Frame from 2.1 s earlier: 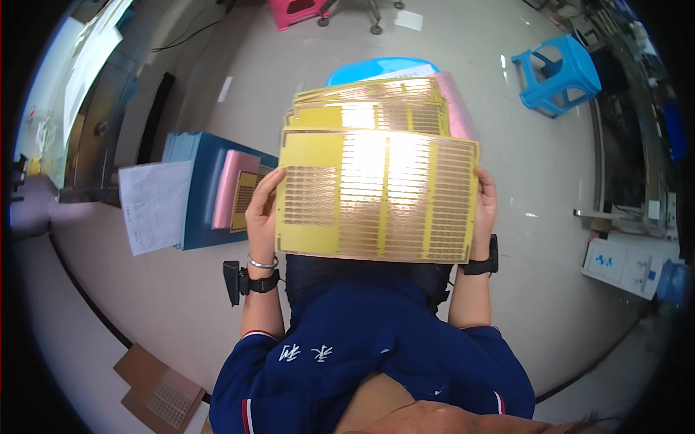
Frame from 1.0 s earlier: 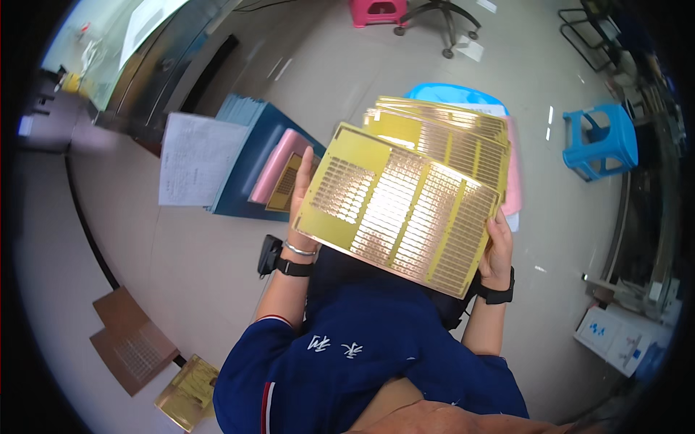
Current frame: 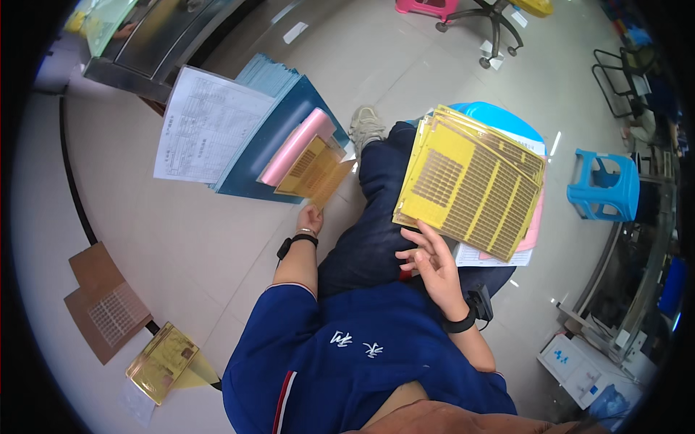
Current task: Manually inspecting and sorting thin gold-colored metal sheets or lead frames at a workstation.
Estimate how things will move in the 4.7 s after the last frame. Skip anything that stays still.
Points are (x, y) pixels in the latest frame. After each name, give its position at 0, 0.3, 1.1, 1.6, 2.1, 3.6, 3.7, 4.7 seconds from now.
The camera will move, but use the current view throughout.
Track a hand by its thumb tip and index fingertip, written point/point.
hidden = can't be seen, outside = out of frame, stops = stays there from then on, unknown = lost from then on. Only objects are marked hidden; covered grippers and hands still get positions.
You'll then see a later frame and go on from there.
gold patterned sheet: (329, 182) (314, 168) (307, 158) stops
gold patterned sheet: (469, 190) (469, 190) (467, 193) (457, 182) (422, 175) (401, 184) (400, 185) (405, 188)
stack of gold patterned sheets: (472, 182) (472, 182) (472, 185) (462, 175) (428, 168) (407, 177) (407, 179) (413, 182)
pink form in plastic sleeve: (532, 226) (532, 226) (532, 226) (542, 202) (536, 207) (520, 210) (519, 210) (533, 217)
left hand: (310, 204)/(313, 198) (291, 195)/(304, 188) (389, 151)/(391, 140) (396, 158)/(396, 161) (355, 153)/(356, 156) (326, 175)/(330, 175) (327, 176)/(330, 175) (331, 178)/(340, 176)
right hand: (419, 253)/(419, 222) (445, 247)/(446, 220) (510, 243)/(524, 230) (532, 226)/(526, 220) (536, 230)/(536, 230) (530, 236)/(528, 229) (530, 238)/(528, 230) (545, 236)/(555, 228)

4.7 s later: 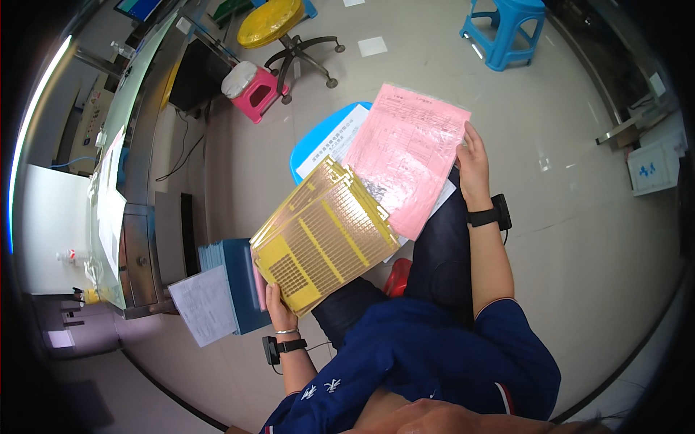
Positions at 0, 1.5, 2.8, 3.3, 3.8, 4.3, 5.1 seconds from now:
gold patterned sheet: (325, 243) (325, 242) (322, 247) (313, 245) (317, 243) (327, 273) (329, 252)
stack of gold patterned sheets: (324, 235) (323, 235) (318, 240) (283, 209) stops
pink form in plastic sleeve: (407, 157) (406, 154) (338, 187) stops
left hand: (273, 282)/(278, 276) (272, 283)/(278, 274) (279, 289)/(280, 294) (270, 291)/(271, 289) (273, 290)/(273, 288) (271, 293)/(266, 290) (269, 287)/(273, 270)
right hand: (458, 144)/(464, 125) (456, 146)/(460, 123) (379, 248)/(366, 229) (394, 224)/(392, 204) (401, 219)/(393, 205) (403, 213)/(399, 206) (410, 198)/(400, 180)

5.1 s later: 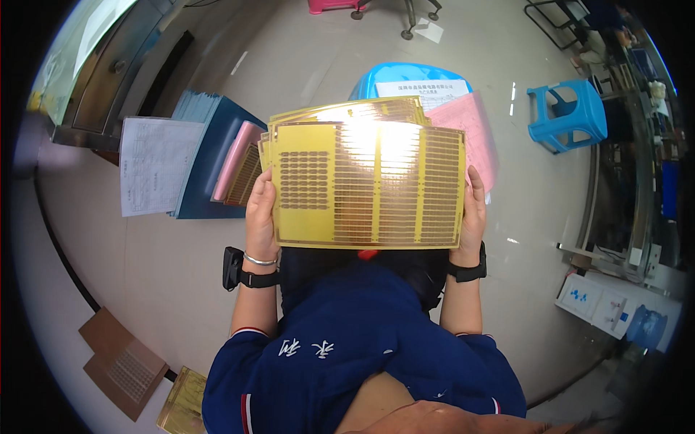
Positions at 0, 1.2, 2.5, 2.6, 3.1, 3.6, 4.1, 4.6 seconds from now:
gold patterned sheet: (368, 184) (368, 177) (366, 175) (368, 175) (364, 178) (366, 175) (382, 183) (384, 183)
left hand: (268, 183)/(279, 165) (267, 183)/(278, 165) (267, 178)/(285, 165) (268, 178)/(285, 165) (258, 180)/(275, 166) (259, 181)/(269, 166) (281, 188)/(285, 180) (272, 187)/(276, 174)
right hand: (469, 188)/(467, 168) (460, 192)/(452, 179) (463, 192)/(456, 176) (463, 192)/(456, 177) (467, 191)/(454, 176) (465, 196)/(460, 180) (475, 197)/(477, 190) (472, 198)/(475, 189)

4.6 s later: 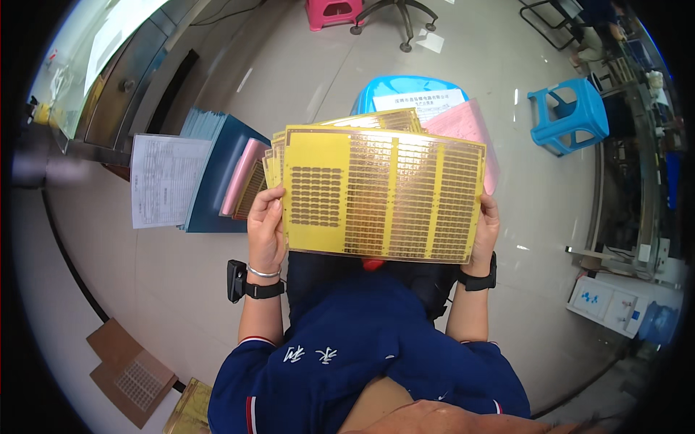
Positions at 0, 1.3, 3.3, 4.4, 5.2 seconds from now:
gold patterned sheet: (383, 195) (266, 192) (267, 211) (267, 211) (248, 194)
gold patterned sheet: hidden (356, 180) (376, 181) (432, 155) (433, 151)
left hand: (276, 203)/(280, 190) (255, 203)/(254, 200) (295, 206)/(300, 205) (249, 227)/(246, 229) (258, 219)/(257, 220)
right hand: (472, 205)/(475, 196) (453, 196)/(453, 175) (471, 203)/(464, 192) (508, 197)/(497, 184) (508, 192)/(499, 179)

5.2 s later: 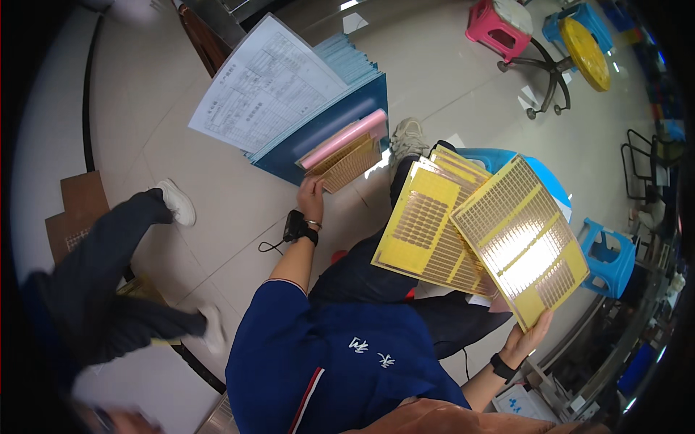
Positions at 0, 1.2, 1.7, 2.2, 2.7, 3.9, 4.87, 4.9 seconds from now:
gold patterned sheet: (519, 239) (521, 250) (504, 244) (495, 258) (497, 260) (491, 275) stops
left hand: (322, 181)/(321, 181) (338, 176)/(341, 173) (349, 180)/(351, 176) (434, 229)/(436, 241) (430, 222)/(427, 235) (438, 239)/(451, 210) (426, 219)/(434, 191) (426, 218)/(434, 188)
right hand: (549, 312)/(549, 297) (548, 322)/(548, 306) (535, 318)/(534, 301) (529, 316)/(526, 298) (535, 318)/(533, 297) (528, 314)/(536, 305) (536, 318)/(544, 297) (536, 318)/(540, 296)

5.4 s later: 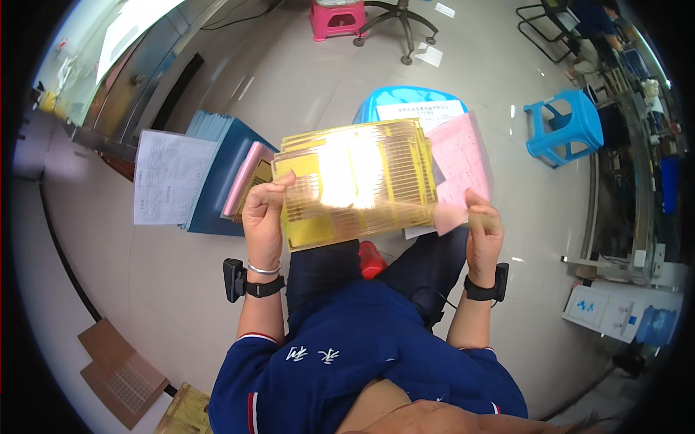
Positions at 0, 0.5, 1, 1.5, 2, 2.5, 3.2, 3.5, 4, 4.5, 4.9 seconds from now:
gold patterned sheet: (375, 204) (334, 201) (265, 213) (279, 232) (311, 241) (295, 218) (267, 192) (257, 196) stops
left hand: (279, 196)/(281, 183) (255, 197)/(258, 174) (250, 247)/(256, 226) (266, 262)/(270, 251) (295, 256)/(303, 250) (284, 241)/(287, 238) (265, 220)/(276, 211) (287, 210)/(295, 202) (299, 201)/(289, 182) (286, 200)/(289, 178) (279, 200)/(287, 183)
right hand: (471, 215)/(470, 206) (432, 204)/(440, 200) (312, 223)/(299, 215) (333, 239)/(312, 225) (343, 242)/(322, 229) (353, 235)/(336, 223) (400, 215)/(390, 198) (438, 201)/(442, 180) (425, 195)/(431, 174) (453, 194)/(457, 175) (461, 202)/(454, 189)

